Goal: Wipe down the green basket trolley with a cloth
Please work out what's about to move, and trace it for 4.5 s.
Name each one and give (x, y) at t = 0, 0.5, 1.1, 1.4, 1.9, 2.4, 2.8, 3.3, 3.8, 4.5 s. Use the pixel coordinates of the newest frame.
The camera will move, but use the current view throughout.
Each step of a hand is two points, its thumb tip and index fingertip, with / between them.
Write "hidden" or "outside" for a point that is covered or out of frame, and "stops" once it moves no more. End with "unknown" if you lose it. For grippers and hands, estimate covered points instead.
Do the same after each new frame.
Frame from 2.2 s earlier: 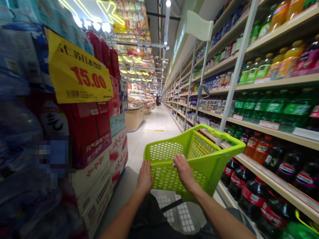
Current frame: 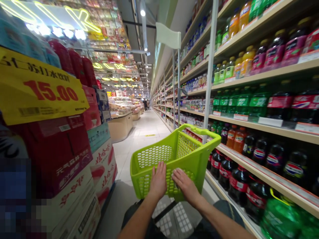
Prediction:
green basket trolley: (170, 163) (170, 161) (169, 163) (169, 162) (170, 163) (169, 164) (170, 165) (171, 164) (173, 162) (175, 158)
small white cloth: (175, 175) (183, 161) (195, 166) (201, 162) (208, 156) (192, 148) (181, 153) (176, 157) (170, 162) (177, 163)
left hand: (163, 181)/(165, 163) (169, 179)/(171, 162) (172, 177)/(173, 160) (174, 177)/(174, 160) (169, 178)/(169, 161) (164, 180)/(165, 162) (165, 181)/(164, 163) (163, 183)/(161, 164) (159, 186)/(156, 166) (160, 186)/(161, 170)
right hand: (178, 180)/(171, 175) (189, 172)/(182, 166) (200, 166)/(191, 160) (206, 164)/(198, 158) (213, 157)/(205, 150) (197, 149)/(190, 146) (187, 154)/(180, 152) (180, 157)/(174, 154) (174, 161)/(169, 158) (179, 166)/(172, 163)

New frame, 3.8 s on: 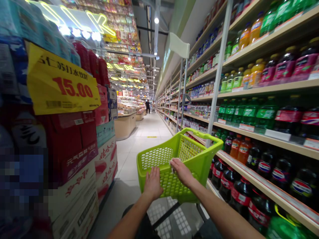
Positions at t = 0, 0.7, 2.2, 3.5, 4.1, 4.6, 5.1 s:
green basket trolley: (175, 166) (178, 162) (183, 163) (182, 160) stops
small white cloth: (172, 165) (179, 168) (182, 181) (186, 175) (195, 195) (204, 187) (202, 177)
left hand: (160, 189)/(158, 168) (161, 189)/(162, 173) (172, 183)/(178, 181) (167, 182)/(173, 174) (181, 189)/(186, 179) (176, 189)/(182, 178) (171, 186)/(174, 175)
right hand: (176, 165)/(171, 161) (181, 171)/(174, 166) (192, 187)/(185, 177) (191, 185)/(185, 176) (198, 199)/(191, 191) (208, 196)/(201, 186) (206, 184)/(199, 173)

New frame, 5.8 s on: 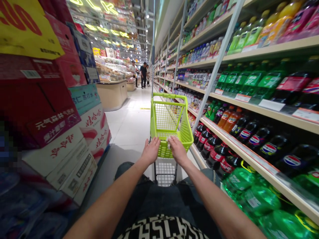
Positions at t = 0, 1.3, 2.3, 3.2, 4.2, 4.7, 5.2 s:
green basket trolley: (170, 129) (171, 128) (169, 127) (167, 126) (164, 126) (165, 126) (167, 127)
small white cloth: (169, 141) (173, 141) (178, 140) (180, 138) (175, 138) (167, 140) (166, 141)
left hand: (155, 150)/(160, 141) (159, 149)/(164, 141) (155, 149)/(161, 140) (153, 149)/(158, 138) stops
right hand: (176, 145)/(170, 139) (178, 146)/(173, 139) (180, 144)/(176, 138) (179, 141)/(175, 135) (174, 139)/(170, 135) (170, 141)/(166, 137) (171, 145)/(166, 138)

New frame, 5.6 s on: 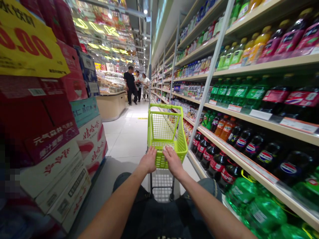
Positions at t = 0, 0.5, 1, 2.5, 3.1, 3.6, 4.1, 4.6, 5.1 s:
green basket trolley: (166, 137) (166, 138) (167, 138) (167, 138) (168, 139) (167, 139) (167, 141) (162, 140) (157, 142)
small white cloth: (165, 151) (165, 150) (170, 151) (184, 151) (170, 153) (176, 154) (190, 152) (181, 156) (193, 150)
left hand: (155, 165)/(156, 150) (154, 165)/(156, 150) (152, 166)/(157, 150) (158, 165)/(162, 152) (155, 162)/(158, 150) (153, 158)/(157, 150) (171, 167)/(172, 160) (166, 160)/(173, 147) (139, 148)/(146, 134)
right hand: (170, 155)/(166, 149) (169, 155)/(165, 149) (171, 156)/(166, 149) (183, 154)/(179, 147) (175, 156)/(169, 149) (179, 157)/(175, 149) (193, 155)/(188, 149) (186, 161)/(179, 152) (194, 152)/(189, 148)

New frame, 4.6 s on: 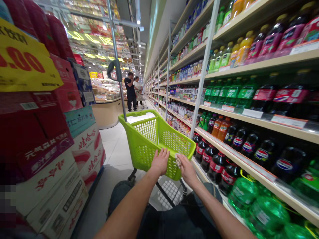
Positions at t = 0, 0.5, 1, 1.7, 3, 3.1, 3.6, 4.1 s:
green basket trolley: (159, 146) (153, 148) stops
small white cloth: (178, 161) (190, 154) (180, 147) (183, 149) (139, 141) (155, 146) (169, 147) (176, 148)
left hand: (163, 167)/(169, 152) (135, 155)/(142, 141) (140, 154)/(146, 141) (143, 158)/(146, 143) (115, 147)/(115, 134) (119, 148)/(119, 135) (140, 154)/(144, 142) (147, 157)/(151, 144)
right hand: (183, 166)/(176, 156) (192, 156)/(186, 152) (183, 151)/(178, 146) (182, 152)/(177, 145) (143, 145)/(138, 138) (154, 146)/(150, 141) (168, 149)/(164, 143) (179, 151)/(175, 144)

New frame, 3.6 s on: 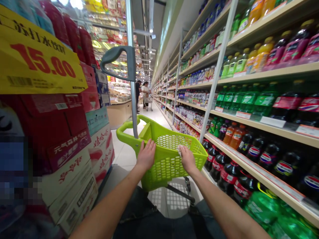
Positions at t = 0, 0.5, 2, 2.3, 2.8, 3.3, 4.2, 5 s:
small white cloth: (180, 151) (187, 152) (180, 152) (193, 155) (189, 154) (180, 152) (125, 110) (133, 142)
left hand: (153, 155)/(156, 144) (159, 159)/(163, 147) (159, 162)/(162, 148) (160, 162)/(162, 148) unknown
right hand: (179, 152)/(175, 146) (190, 155)/(186, 148) (186, 157)/(181, 149) (195, 158)/(190, 149) (192, 158)/(188, 150) (184, 157)/(179, 148) (132, 122)/(124, 118) (135, 150)/(131, 146)

